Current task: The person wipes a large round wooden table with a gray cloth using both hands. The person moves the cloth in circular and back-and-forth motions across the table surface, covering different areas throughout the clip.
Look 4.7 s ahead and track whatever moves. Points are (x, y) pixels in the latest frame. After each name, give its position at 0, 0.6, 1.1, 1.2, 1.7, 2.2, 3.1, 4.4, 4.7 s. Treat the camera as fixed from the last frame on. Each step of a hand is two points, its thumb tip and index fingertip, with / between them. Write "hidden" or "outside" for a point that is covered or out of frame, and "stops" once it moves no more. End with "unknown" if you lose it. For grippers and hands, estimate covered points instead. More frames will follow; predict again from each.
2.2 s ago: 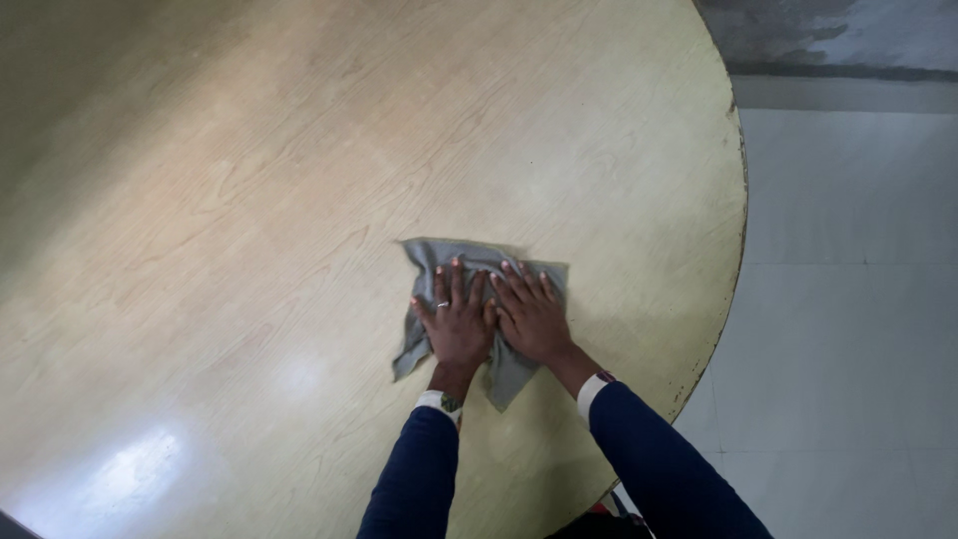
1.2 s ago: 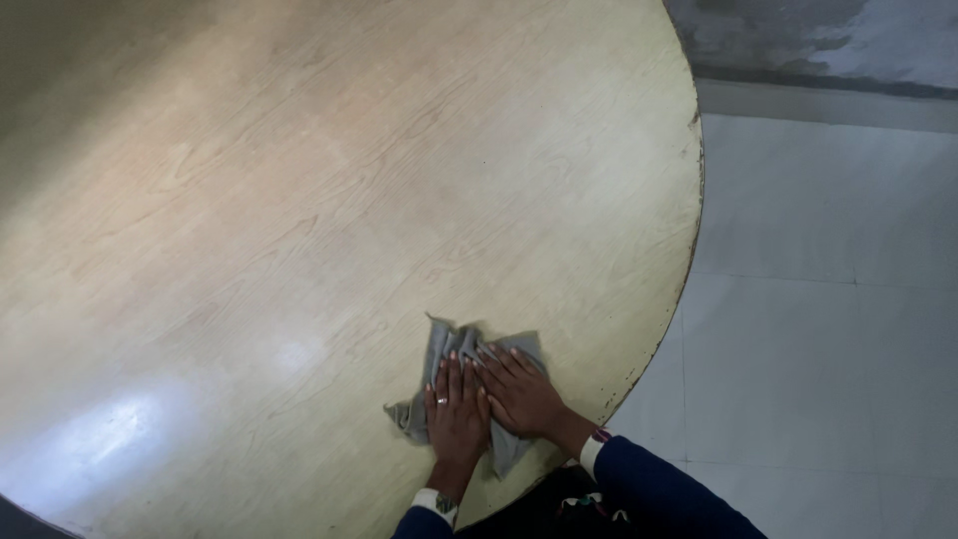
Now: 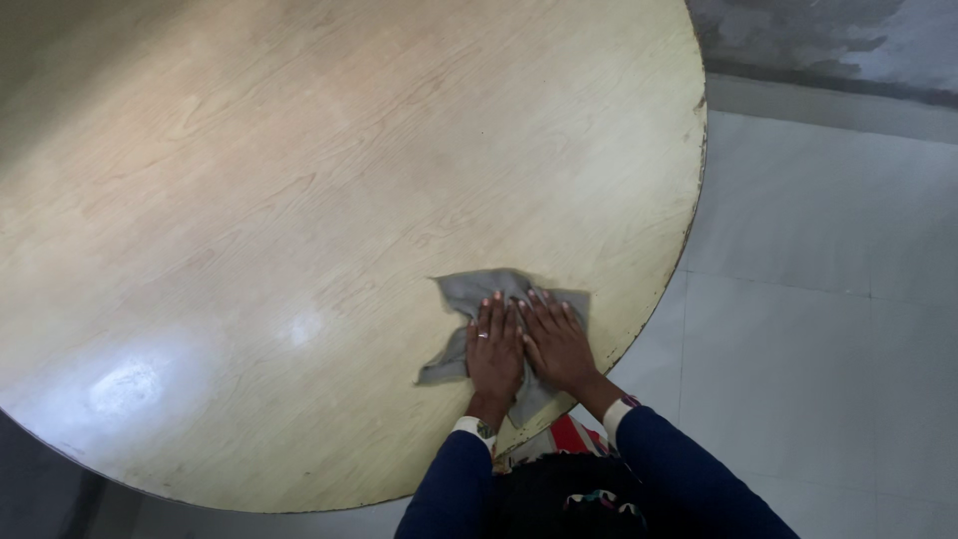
gray cloth: (507, 337) (474, 349) (482, 372) (484, 363) (525, 344) (565, 288) (553, 245) (544, 283) (524, 239)
left hand: (520, 333)/(511, 305) (486, 339)/(476, 309) (503, 378)/(490, 347) (504, 360)/(488, 330) (540, 349)/(525, 320) (583, 280)/(561, 256) (568, 238)/(552, 211) (549, 279)/(524, 261) (523, 223)/(502, 209)
right hand: (525, 340)/(525, 302) (492, 348)/(488, 312) (507, 392)/(502, 351) (506, 374)/(498, 336) (546, 358)/(540, 318) (588, 290)/(578, 255) (572, 252)/(569, 217) (564, 286)/(539, 256) (537, 229)/(512, 202)

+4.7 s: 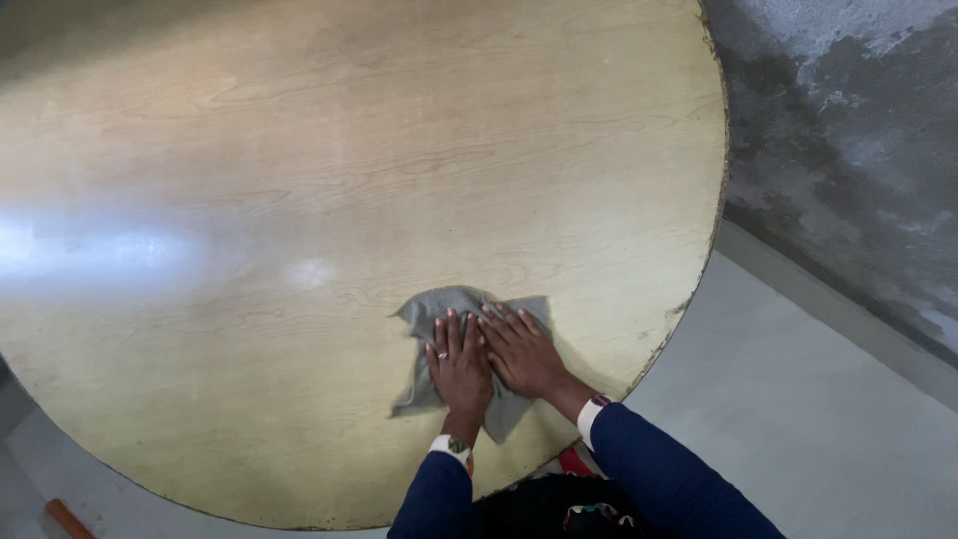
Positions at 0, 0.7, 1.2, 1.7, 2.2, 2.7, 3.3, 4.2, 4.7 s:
gray cloth: (472, 355) (509, 395) (534, 400) (541, 336) (437, 335) (483, 241) (502, 350) (560, 346) (585, 281)
left hand: (480, 339)/(470, 315) (519, 378)/(498, 357) (549, 405)/(526, 376) (556, 336)/(546, 304) (442, 322)/(415, 303) (489, 232)/(478, 203) (509, 357)/(493, 324) (572, 354)/(554, 324) (601, 274)/(582, 247)
right hand: (487, 353)/(481, 315) (534, 391)/(517, 353) (556, 417)/(545, 377) (562, 343)/(564, 305) (449, 332)/(434, 299) (499, 247)/(502, 210) (515, 372)/(514, 335) (581, 365)/(569, 328) (611, 285)/(603, 250)

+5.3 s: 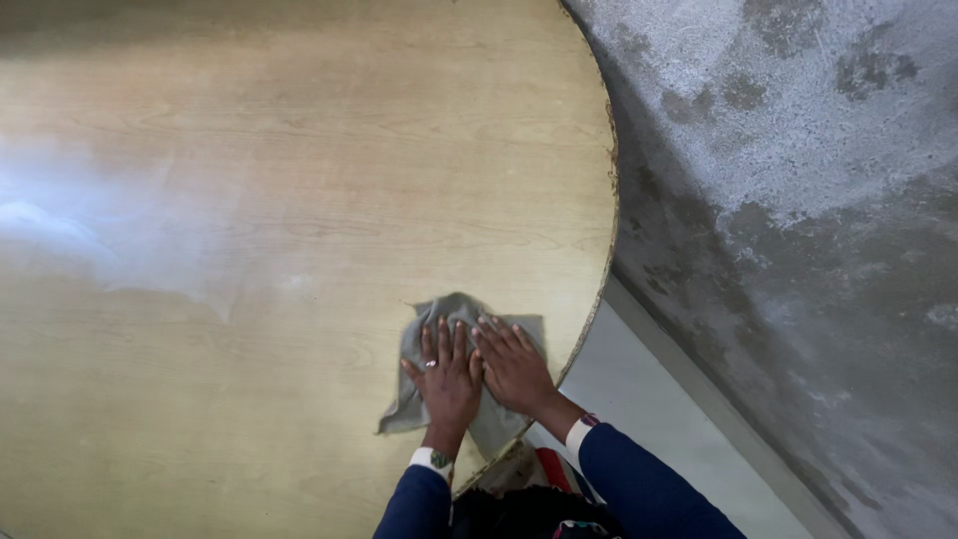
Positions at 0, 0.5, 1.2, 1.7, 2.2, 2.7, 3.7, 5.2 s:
gray cloth: (465, 370) (480, 396) (500, 329) (499, 283) (507, 323) (543, 247) (522, 233) (539, 185)
left hand: (478, 354)/(459, 324) (489, 396)/(475, 363) (514, 340)/(505, 310) (510, 278)/(491, 251) (518, 324)/(499, 297) (559, 251)/(541, 226) (534, 226)/(510, 203) (550, 186)/(530, 166)
right hand: (483, 366)/(478, 330) (492, 409)/(488, 370) (517, 348)/(518, 314) (520, 282)/(511, 250) (527, 327)/(511, 295) (568, 253)/(560, 221) (542, 234)/(529, 201) (558, 191)/(544, 161)

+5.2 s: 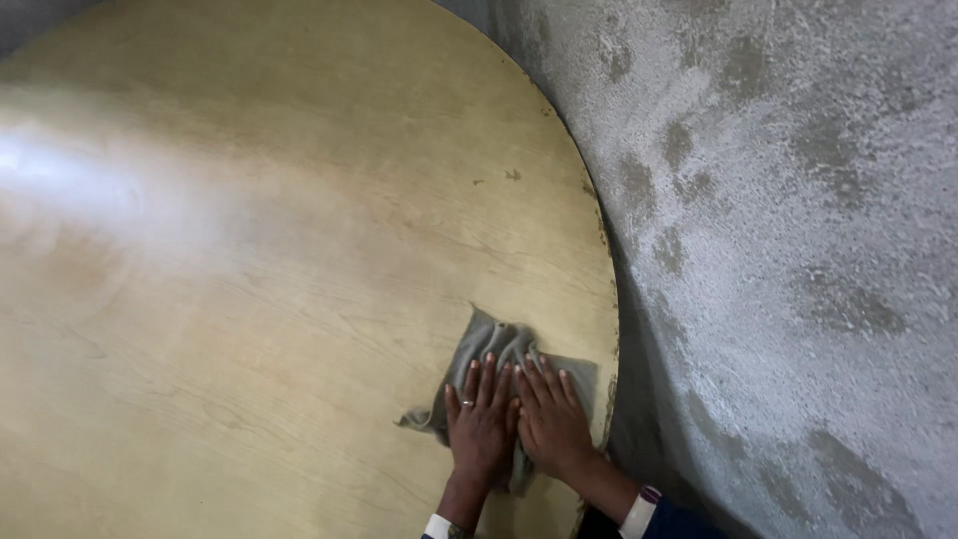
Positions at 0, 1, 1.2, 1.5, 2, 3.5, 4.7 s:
gray cloth: (506, 392) (500, 276) (515, 253) (537, 226) (531, 126) (406, 279) (390, 438)
left hand: (517, 398)/(507, 363) (514, 274)/(500, 243) (527, 260)/(521, 228) (544, 231)/(546, 200) (533, 127)/(535, 103) (409, 274)/(389, 248) (401, 438)/(374, 408)
right hand: (523, 408)/(522, 368) (520, 282)/(520, 244) (534, 264)/(543, 227) (550, 244)/(569, 205) (541, 136)/(558, 102) (417, 274)/(405, 240) (401, 439)/(382, 398)

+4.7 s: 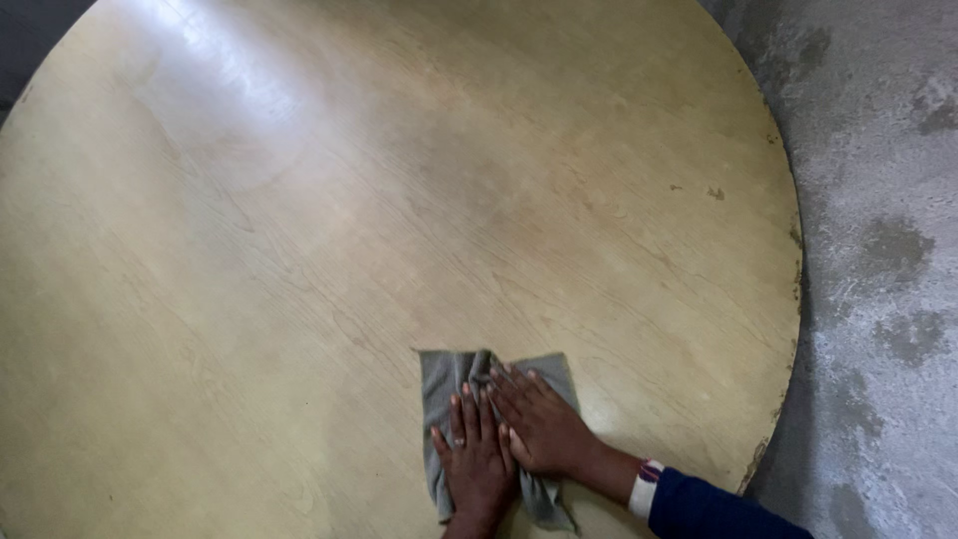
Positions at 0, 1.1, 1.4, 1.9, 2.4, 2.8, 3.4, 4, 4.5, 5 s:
gray cloth: (494, 428) (398, 482) (395, 460) (521, 315) (644, 340) (652, 453) outside (483, 494) outside (449, 483)
left hand: (502, 430)/(481, 393) (406, 480)/(376, 451) (401, 438)/(373, 417) (535, 311)/(519, 280) (662, 352)/(659, 316) (668, 473)/(670, 431) outside (479, 501)/(476, 452) outside/(439, 526) (448, 481)/(455, 440)
right hand: (508, 434)/(494, 387) (408, 490)/(393, 444) (403, 447)/(390, 408) (540, 315)/(543, 274) (666, 355)/(685, 320) (674, 477)/(700, 439) outside (486, 496)/(508, 453) outside/(466, 533) (453, 484)/(482, 444)

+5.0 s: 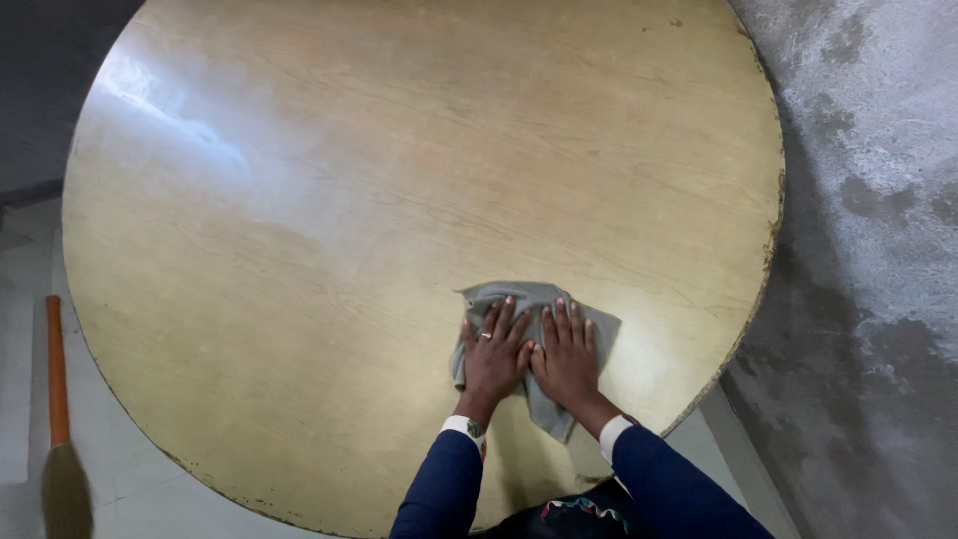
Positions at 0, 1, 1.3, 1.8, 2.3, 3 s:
gray cloth: (533, 347) (494, 360) (462, 382) (522, 379) (418, 377) (415, 345)
left hand: (532, 344)/(526, 312) (491, 354)/(491, 322) (461, 388)/(451, 356) (522, 377)/(525, 344) (414, 377)/(403, 346) (405, 349)/(417, 317)
right hand: (536, 348)/(548, 309) (496, 357)/(512, 318) (467, 389)/(472, 351) (526, 378)/(538, 339) (418, 377)/(425, 337) (420, 345)/(440, 313)

